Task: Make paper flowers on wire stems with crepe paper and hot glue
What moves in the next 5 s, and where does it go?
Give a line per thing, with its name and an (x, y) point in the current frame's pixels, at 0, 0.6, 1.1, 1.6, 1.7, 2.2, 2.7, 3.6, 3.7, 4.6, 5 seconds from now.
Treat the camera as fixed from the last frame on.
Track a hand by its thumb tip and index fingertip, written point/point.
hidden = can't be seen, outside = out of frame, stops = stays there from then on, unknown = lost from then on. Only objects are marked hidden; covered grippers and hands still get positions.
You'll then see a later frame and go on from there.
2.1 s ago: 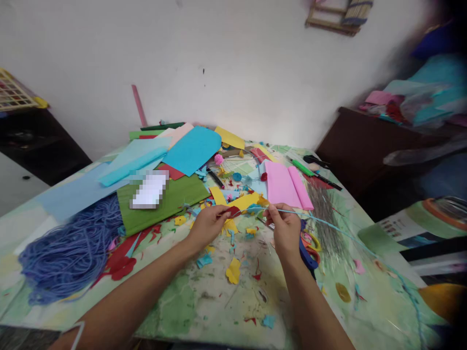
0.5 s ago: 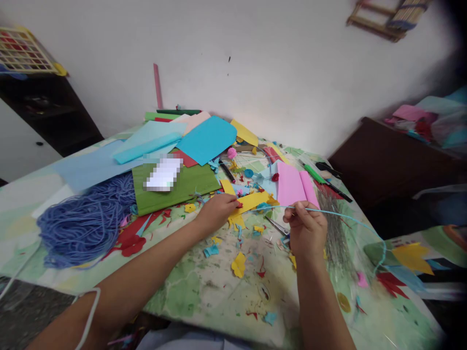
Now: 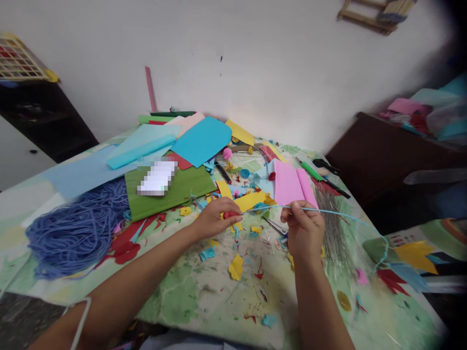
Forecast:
red paper flower: (228, 215) (227, 214) (227, 214) (227, 214) (227, 214) (227, 214) (227, 214) (230, 213) (229, 212) (240, 221) (242, 225)
long light-blue wrapped wire stem with paper leaves: (321, 210) (338, 181) (272, 174) (261, 179) (262, 180) (282, 194) (272, 205) stops
blue hot glue gun: (291, 244) (291, 244) (291, 244) hidden hidden hidden (308, 240) (304, 255) (304, 257) (276, 255) (264, 255)
left hand: (242, 217)/(244, 217) (225, 200)/(224, 205) (223, 200)/(224, 199) (231, 207)/(235, 198) (229, 206)/(233, 202) (222, 198)/(224, 199) (217, 196)/(216, 195) (227, 220)/(230, 211) (227, 223)/(230, 213) (235, 220)/(236, 219) (240, 224)/(240, 225)
right hand: (294, 203)/(292, 208) (290, 182)/(289, 191) (256, 181)/(265, 190) (241, 183)/(245, 188) (242, 182)/(245, 187) (260, 205)/(261, 206) (306, 246)/(306, 240) unknown

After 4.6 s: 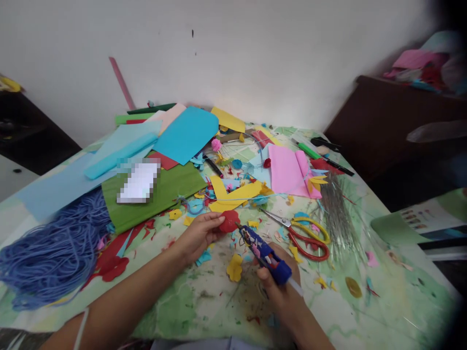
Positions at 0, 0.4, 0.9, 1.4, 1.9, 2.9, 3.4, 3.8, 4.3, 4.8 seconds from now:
red paper flower: (229, 221) (232, 226) (231, 226) (230, 223) (229, 220) (195, 190) (184, 186) (184, 185) (216, 206) (226, 213)
long light-blue wrapped wire stem with paper leaves: (269, 195) (269, 195) (269, 195) (269, 195) (269, 195) (269, 195) (269, 195) (266, 194) (277, 190) (280, 195)
blue hot glue gun: (272, 257) (260, 259) (258, 259) (260, 256) (260, 256) (309, 234) (314, 245) stops
left hand: (228, 218)/(229, 217) (233, 223)/(234, 223) (232, 223)/(234, 222) (230, 221)/(231, 220) (228, 219)/(230, 218) (193, 189)/(191, 186) (185, 184)/(186, 181) (187, 186)/(190, 181) (213, 207)/(216, 200) (218, 219)/(226, 210)

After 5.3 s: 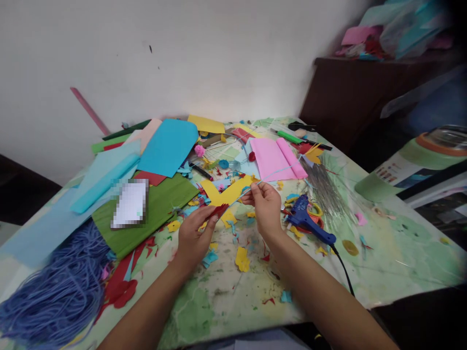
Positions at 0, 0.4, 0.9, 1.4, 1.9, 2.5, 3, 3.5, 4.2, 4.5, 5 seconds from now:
red paper flower: (220, 210) (222, 212) (223, 211) (223, 212) (225, 212) (217, 217) (217, 212) (219, 204) (205, 202) (199, 203) (202, 213)
long light-blue wrapped wire stem with paper leaves: (266, 181) (268, 180) (269, 179) (270, 179) (270, 180) (266, 180) (267, 180) (271, 179) (274, 175) (273, 176) (265, 169)
left hand: (216, 217)/(217, 209) (218, 221)/(221, 212) (217, 221)/(221, 213) (218, 222)/(222, 213) (223, 229)/(230, 215) (225, 227)/(217, 205) (222, 225)/(211, 197) (211, 216)/(210, 200) (197, 209)/(199, 207) (193, 208)/(194, 205) (198, 199)/(201, 193)
right hand: (252, 182)/(252, 191) (253, 182)/(253, 191) (253, 182)/(253, 191) (254, 181)/(254, 190) (256, 181)/(255, 190) (249, 184)/(249, 194) (250, 184)/(250, 192) (256, 181)/(255, 189) (267, 175)/(264, 179) (263, 175)/(262, 181) (256, 170)/(254, 177)

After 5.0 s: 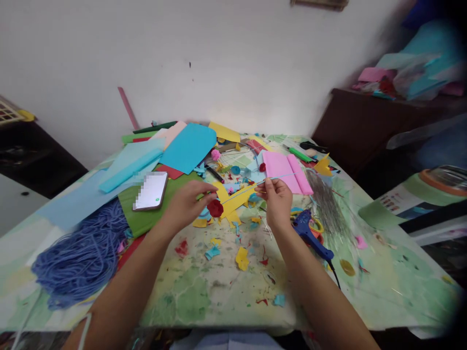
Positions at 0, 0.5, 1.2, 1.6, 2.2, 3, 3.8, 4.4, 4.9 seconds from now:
red paper flower: (215, 208) (217, 215) (210, 213) (208, 212) (220, 221) (225, 228) (225, 222) (235, 211) (233, 216)
long light-blue wrapped wire stem with paper leaves: (276, 179) (271, 172) (250, 162) (245, 163) (254, 164) (252, 171) (263, 178) (278, 182) (279, 183)
light-blue paper flower on a wire: (253, 198) (253, 198) (253, 198) (256, 196) (275, 174) (239, 187) (245, 182) (261, 173) (261, 178)
left hand: (214, 195)/(216, 191) (244, 194)/(246, 195) (234, 177)/(234, 174) (232, 176)/(233, 173) (243, 181)/(243, 180) (249, 188)/(250, 187) (252, 189)/(254, 188) (248, 212)/(252, 213) (252, 219)/(251, 219)
right hand: (267, 178)/(264, 185) (267, 171)/(264, 179) (259, 212)/(262, 214) (261, 213)/(260, 216) (263, 192)/(262, 195) (239, 206)/(237, 207) (241, 205)/(243, 208) (253, 197)/(254, 208) (252, 199)/(256, 206)

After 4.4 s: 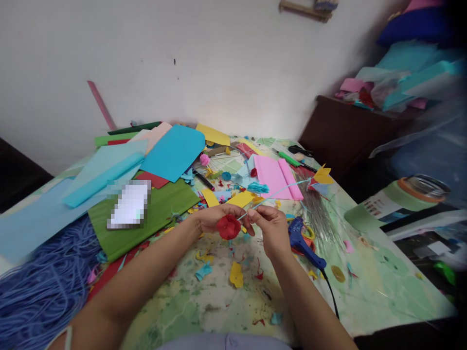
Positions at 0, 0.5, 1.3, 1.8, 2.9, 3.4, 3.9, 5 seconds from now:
red paper flower: (228, 227) (227, 232) (228, 237) (236, 244) (226, 235) (225, 233) (228, 234) (236, 225)
light-blue paper flower on a wire: (258, 188) (257, 193) (251, 200) (253, 201) (245, 213) (244, 211) (248, 206) (250, 202)
left hand: (243, 226)/(247, 227) (247, 234)/(246, 234) (245, 220)/(245, 228) (244, 222)/(244, 226) (248, 223)/(246, 226) (246, 223)/(242, 226) (247, 223)/(243, 225) (242, 210)/(237, 211)

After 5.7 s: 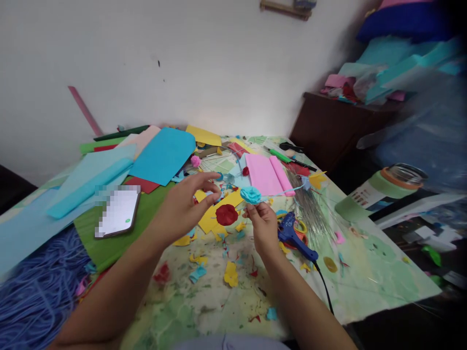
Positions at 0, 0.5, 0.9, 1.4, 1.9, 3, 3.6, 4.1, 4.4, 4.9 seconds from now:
red paper flower: (227, 215) (226, 219) (226, 222) (223, 224) (222, 223) (212, 226) stops
light-blue paper flower on a wire: (251, 195) (242, 198) (244, 197) (241, 200) (246, 203) (238, 213) (242, 208) (242, 209) (243, 208) (240, 210)
left hand: (223, 199)/(226, 184) (236, 216)/(237, 219) (231, 210)/(237, 214) (233, 217)/(236, 220) (235, 210)/(237, 213) (234, 214)/(230, 212) stops
right hand: (249, 204)/(247, 210) (241, 208)/(241, 213) (241, 208)/(240, 212) (241, 210)/(241, 216) (240, 212)/(244, 215) (237, 217)/(240, 218) (235, 217)/(238, 216) (236, 218)/(236, 218) (238, 219)/(238, 220) (235, 219)/(236, 218)

